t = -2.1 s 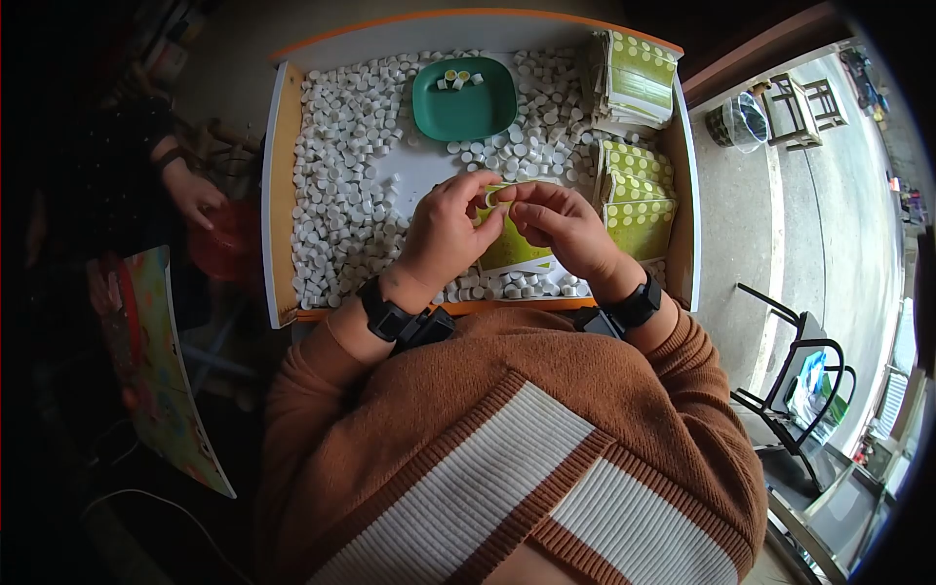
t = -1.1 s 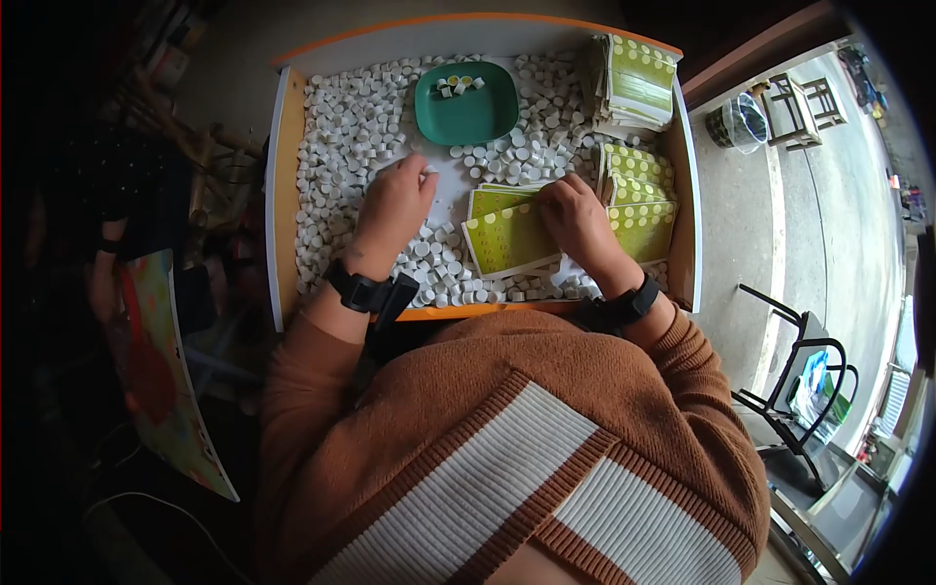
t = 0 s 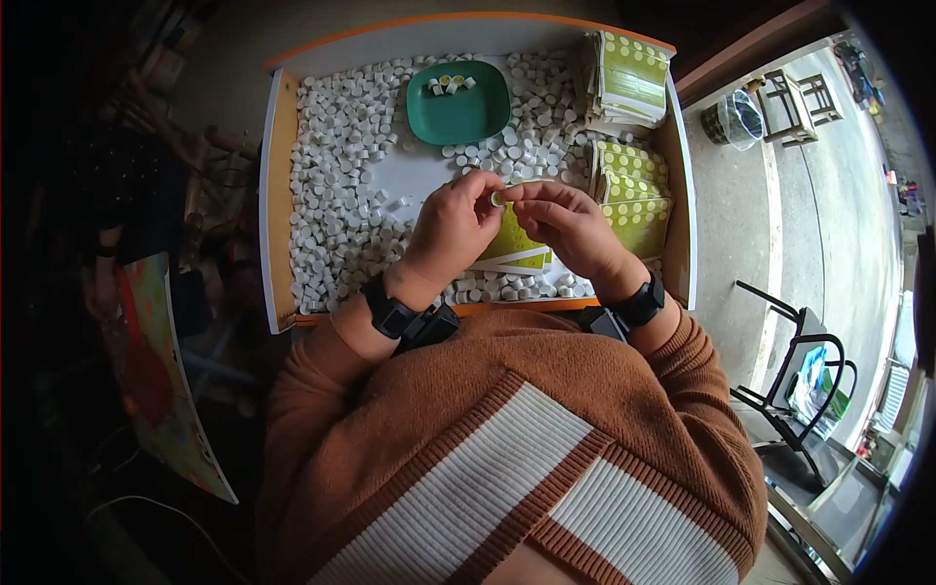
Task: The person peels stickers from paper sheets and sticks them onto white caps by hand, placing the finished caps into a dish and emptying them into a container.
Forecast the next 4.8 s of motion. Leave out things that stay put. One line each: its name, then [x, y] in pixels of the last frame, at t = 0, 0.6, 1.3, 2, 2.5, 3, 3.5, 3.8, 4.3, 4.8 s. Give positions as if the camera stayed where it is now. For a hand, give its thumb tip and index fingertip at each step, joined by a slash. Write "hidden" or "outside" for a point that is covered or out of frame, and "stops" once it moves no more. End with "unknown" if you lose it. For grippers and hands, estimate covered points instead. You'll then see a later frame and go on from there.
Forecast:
green sticker sheet: [510, 235] [501, 231] [543, 247] [511, 233] [520, 226] [511, 240] [515, 234] [509, 227] [505, 216] [512, 225]
small white cap: [497, 199] [449, 110] hidden hidden hidden hidden hidden hidden hidden hidden
left hand: [497, 205]/[497, 188] [456, 116]/[457, 91] [516, 220]/[512, 212] [490, 212]/[488, 192] [508, 211]/[517, 190] [517, 205]/[519, 196] [506, 202]/[507, 191] [506, 206]/[504, 198] [497, 205]/[494, 197] [470, 200]/[468, 200]
right hand: [525, 205]/[508, 194] [533, 205]/[532, 189] [566, 228]/[566, 213] [541, 227]/[542, 196] [527, 221]/[531, 211] [531, 211]/[534, 204] [541, 205]/[543, 195] [533, 204]/[537, 194] [530, 201]/[531, 196] [548, 193]/[548, 194]

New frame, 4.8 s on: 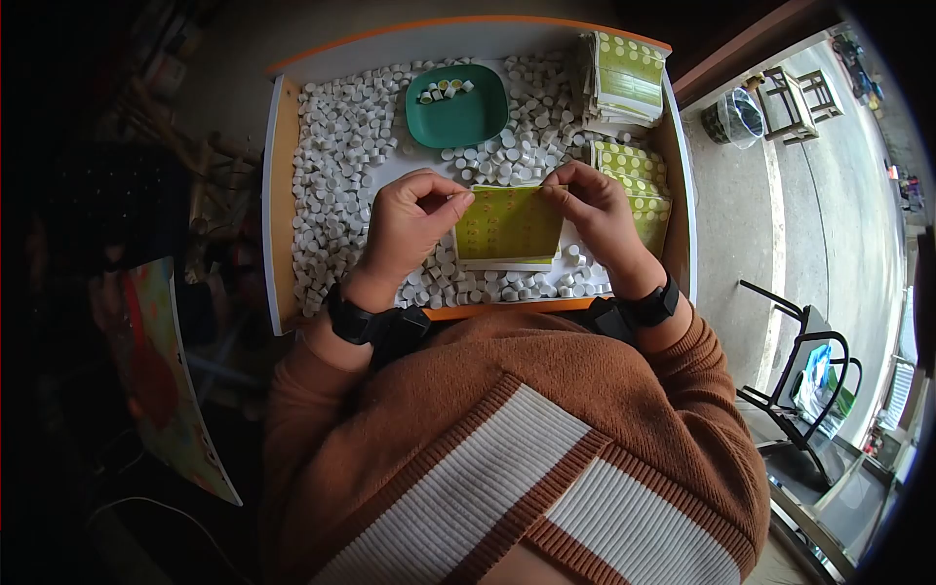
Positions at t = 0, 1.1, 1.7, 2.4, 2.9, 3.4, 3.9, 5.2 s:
small white cap: hidden [397, 203] [469, 199] [456, 178] hidden hidden hidden hidden
small white cap: hidden hidden hidden hidden [386, 193] [472, 205] [477, 201] hidden
left hand: [467, 201]/[465, 202] [399, 209]/[390, 196] [471, 210]/[472, 184] [458, 196]/[453, 173] [389, 199]/[377, 189] [474, 215]/[476, 201] [481, 216]/[482, 193] [381, 178]/[368, 174]
right hand: [545, 194]/[545, 194] [494, 218]/[484, 196] [508, 195]/[491, 192] [493, 203]/[489, 191] [513, 215]/[513, 195] [508, 216]/[504, 198] [505, 204]/[494, 200] [523, 206]/[523, 185]

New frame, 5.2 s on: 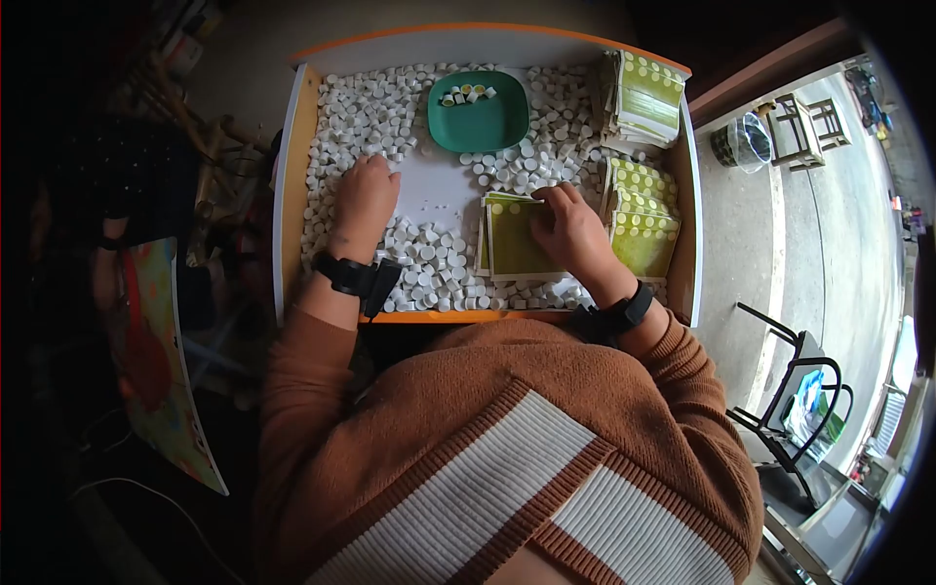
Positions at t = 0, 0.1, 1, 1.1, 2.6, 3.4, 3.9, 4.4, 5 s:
left hand: [398, 177]/[384, 171] [417, 182]/[406, 178] [498, 219]/[494, 200] [497, 219]/[493, 199] [470, 189]/[475, 183] [398, 91]/[380, 71] [418, 192]/[414, 169] [356, 90]/[342, 74] [398, 176]/[394, 163]
right hand: [538, 216]/[539, 195] [536, 220]/[536, 200] [522, 211]/[502, 206] unknown

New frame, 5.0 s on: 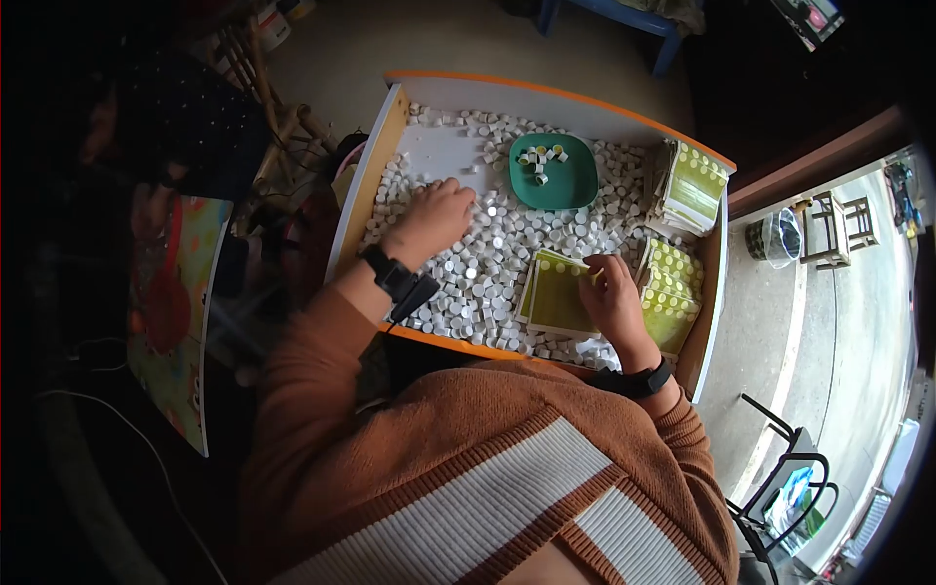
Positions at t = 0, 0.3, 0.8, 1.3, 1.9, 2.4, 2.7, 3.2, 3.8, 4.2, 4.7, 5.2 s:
small white cap: hidden hidden hidden hidden hidden hidden hidden [492, 236] [555, 270] [554, 260] [559, 263] [558, 255]
left hand: [464, 213]/[463, 200] [457, 260]/[455, 250] [493, 219]/[490, 209] [551, 268]/[544, 270] [555, 280]/[557, 266] [557, 279]/[562, 261] [556, 276]/[560, 258] [490, 239]/[484, 227] [551, 277]/[561, 266] [555, 273]/[564, 256] [559, 274]/[567, 255] [559, 261]/[568, 242]
right hand: [588, 282]/[590, 265] [588, 282]/[592, 264] [596, 286]/[600, 269] [588, 275]/[591, 267] [592, 277]/[589, 273] [584, 280]/[568, 270] [575, 286]/[564, 275] [593, 282]/[596, 269] [593, 282]/[600, 268] [601, 273]/[596, 269] [584, 270]/[568, 266] [573, 276]/[567, 262]

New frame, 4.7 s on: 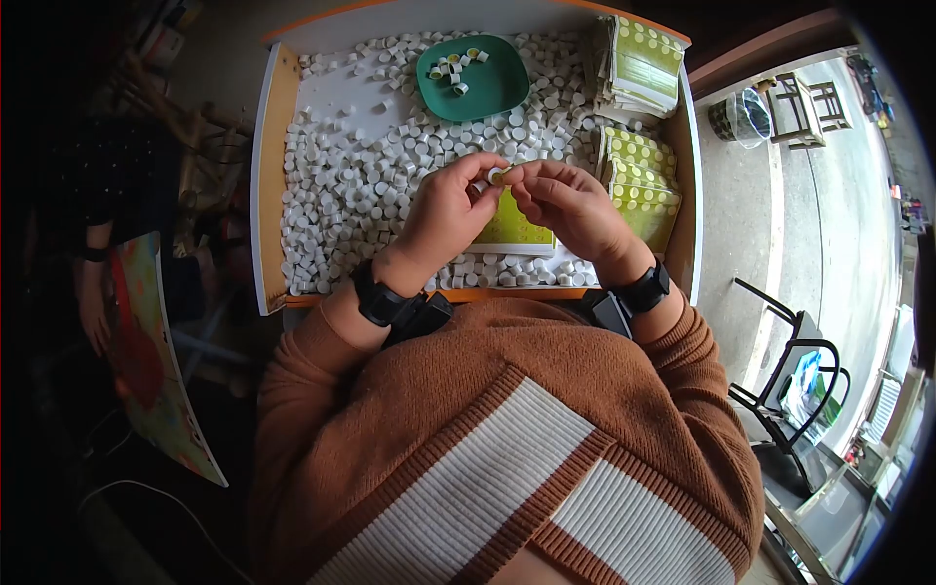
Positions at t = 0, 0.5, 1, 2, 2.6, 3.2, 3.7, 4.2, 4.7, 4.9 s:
green sticker sheet: [513, 216] [513, 216] [511, 209] [515, 208] [521, 191] [523, 183] [512, 180] [504, 203] [509, 196] [512, 201]
small white cap: [496, 177] [492, 167] [508, 70] hidden hidden hidden hidden hidden hidden hidden
left hand: [499, 189]/[505, 165] [496, 174]/[501, 150] [493, 156]/[492, 134] [501, 186]/[498, 171] [516, 179]/[515, 155] [509, 181]/[505, 168] [492, 179]/[485, 168] [484, 178]/[486, 164] [461, 162]/[465, 144] [464, 170]/[469, 163]
right hand: [528, 178]/[507, 177] [517, 188]/[507, 173] [538, 201]/[543, 173] [538, 174]/[541, 168] [538, 182]/[527, 171] [546, 181]/[549, 172] [537, 172]/[543, 170] [531, 178]/[527, 169] [541, 175]/[537, 140] [537, 178]/[536, 147]

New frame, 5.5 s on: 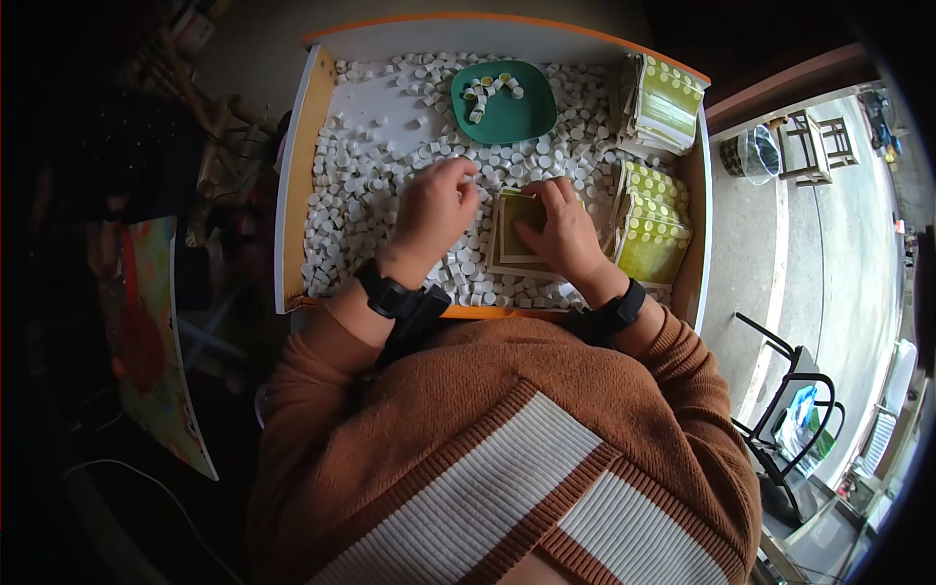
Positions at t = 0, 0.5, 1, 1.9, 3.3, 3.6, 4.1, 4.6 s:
small white cap: hidden [456, 169] [489, 195] hidden hidden hidden hidden hidden
left hand: [476, 193]/[475, 178] [455, 178]/[449, 162] [485, 205]/[488, 189] unknown
right hand: [526, 221]/[530, 192] [518, 218]/[519, 196] [516, 214]/[521, 198] [534, 206]/[513, 195] [536, 216]/[537, 195] [534, 214]/[533, 199] [539, 203]/[522, 199] [526, 212]/[510, 202]

